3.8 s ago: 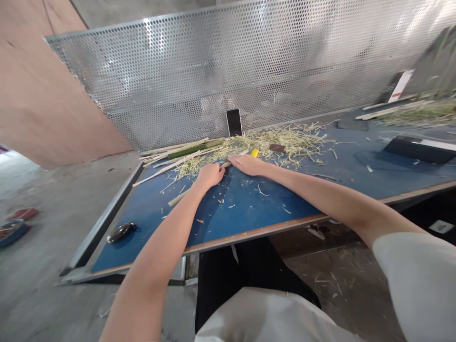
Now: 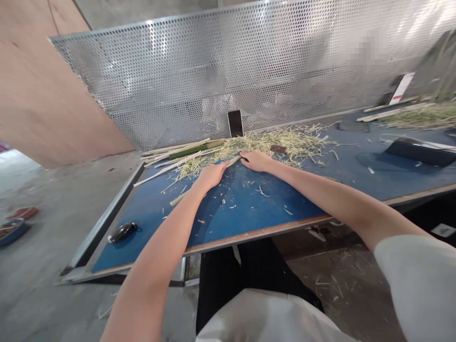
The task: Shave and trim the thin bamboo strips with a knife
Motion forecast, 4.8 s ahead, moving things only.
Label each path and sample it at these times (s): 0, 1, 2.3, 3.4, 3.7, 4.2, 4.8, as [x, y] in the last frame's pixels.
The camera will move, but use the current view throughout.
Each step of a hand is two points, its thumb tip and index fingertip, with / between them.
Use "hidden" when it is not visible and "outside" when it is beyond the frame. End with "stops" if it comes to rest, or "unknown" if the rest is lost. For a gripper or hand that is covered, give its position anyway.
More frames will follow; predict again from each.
small dark sandpaper piece: [242, 156] [233, 162] [236, 159] [228, 167] [232, 162] [226, 166] [228, 166]
right hand: [241, 160]/[237, 155] [236, 167]/[228, 160] [238, 165]/[230, 158] [232, 174]/[224, 165] [235, 166]/[227, 161] [232, 171]/[222, 166] [231, 173]/[224, 164]

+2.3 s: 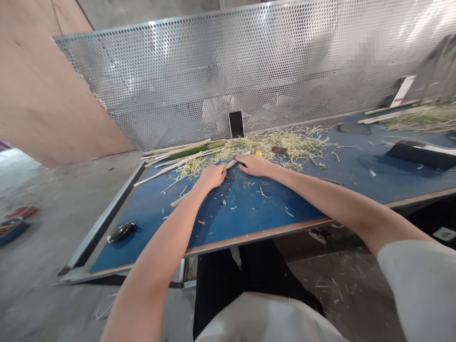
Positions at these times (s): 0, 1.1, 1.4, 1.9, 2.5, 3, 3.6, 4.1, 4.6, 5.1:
small dark sandpaper piece: [237, 160] [229, 167] [233, 163] [227, 167] stops
right hand: [238, 166]/[231, 159] [232, 175]/[225, 166] [236, 167]/[228, 161] [232, 172]/[223, 167] stops

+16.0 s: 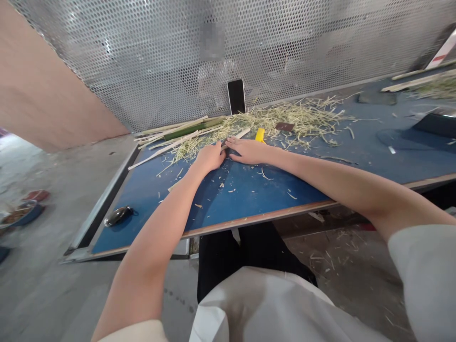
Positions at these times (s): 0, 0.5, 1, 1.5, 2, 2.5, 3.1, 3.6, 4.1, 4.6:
left hand: [224, 152]/[220, 148] [223, 152]/[220, 149] [223, 151]/[217, 140] [222, 151]/[218, 141] [221, 154]/[218, 144] [221, 154]/[219, 145] [221, 155]/[219, 142] [220, 156]/[219, 143] [219, 157]/[218, 142] [219, 157]/[215, 138]
right hand: [229, 156]/[222, 144] [230, 156]/[221, 143] [230, 151]/[223, 143] [229, 149]/[220, 148] [230, 146]/[224, 144] [229, 148]/[223, 146] [231, 148]/[223, 146] [230, 152]/[223, 147] [229, 154]/[219, 151] [232, 149]/[223, 147]

